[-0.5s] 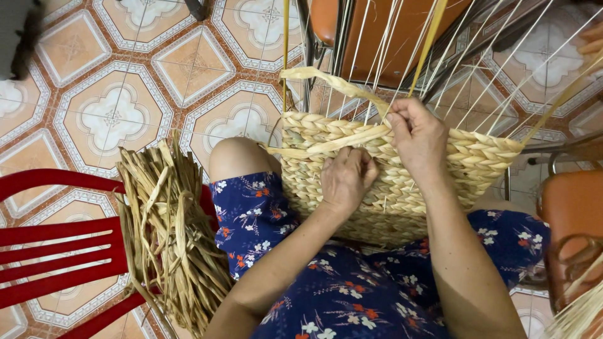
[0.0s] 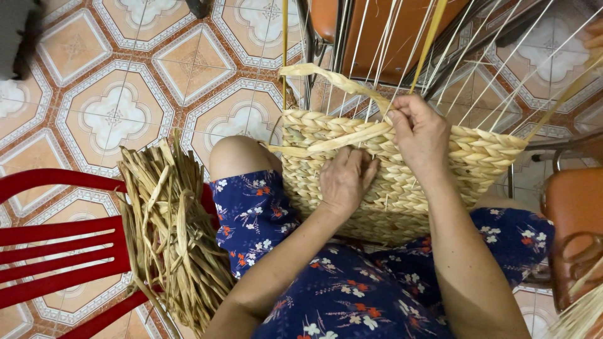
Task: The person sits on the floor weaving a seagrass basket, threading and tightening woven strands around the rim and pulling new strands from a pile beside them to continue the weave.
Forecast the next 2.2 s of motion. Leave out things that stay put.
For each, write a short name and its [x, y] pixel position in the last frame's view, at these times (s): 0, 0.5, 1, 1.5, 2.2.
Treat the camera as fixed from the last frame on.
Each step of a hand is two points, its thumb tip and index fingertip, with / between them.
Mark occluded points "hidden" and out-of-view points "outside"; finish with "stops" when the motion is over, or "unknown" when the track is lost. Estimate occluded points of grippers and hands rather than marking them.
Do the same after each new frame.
left hand: [377, 161]/[363, 161] [371, 179]/[364, 176] [373, 163]/[365, 161] [371, 167]/[362, 164] [370, 174]/[361, 173]

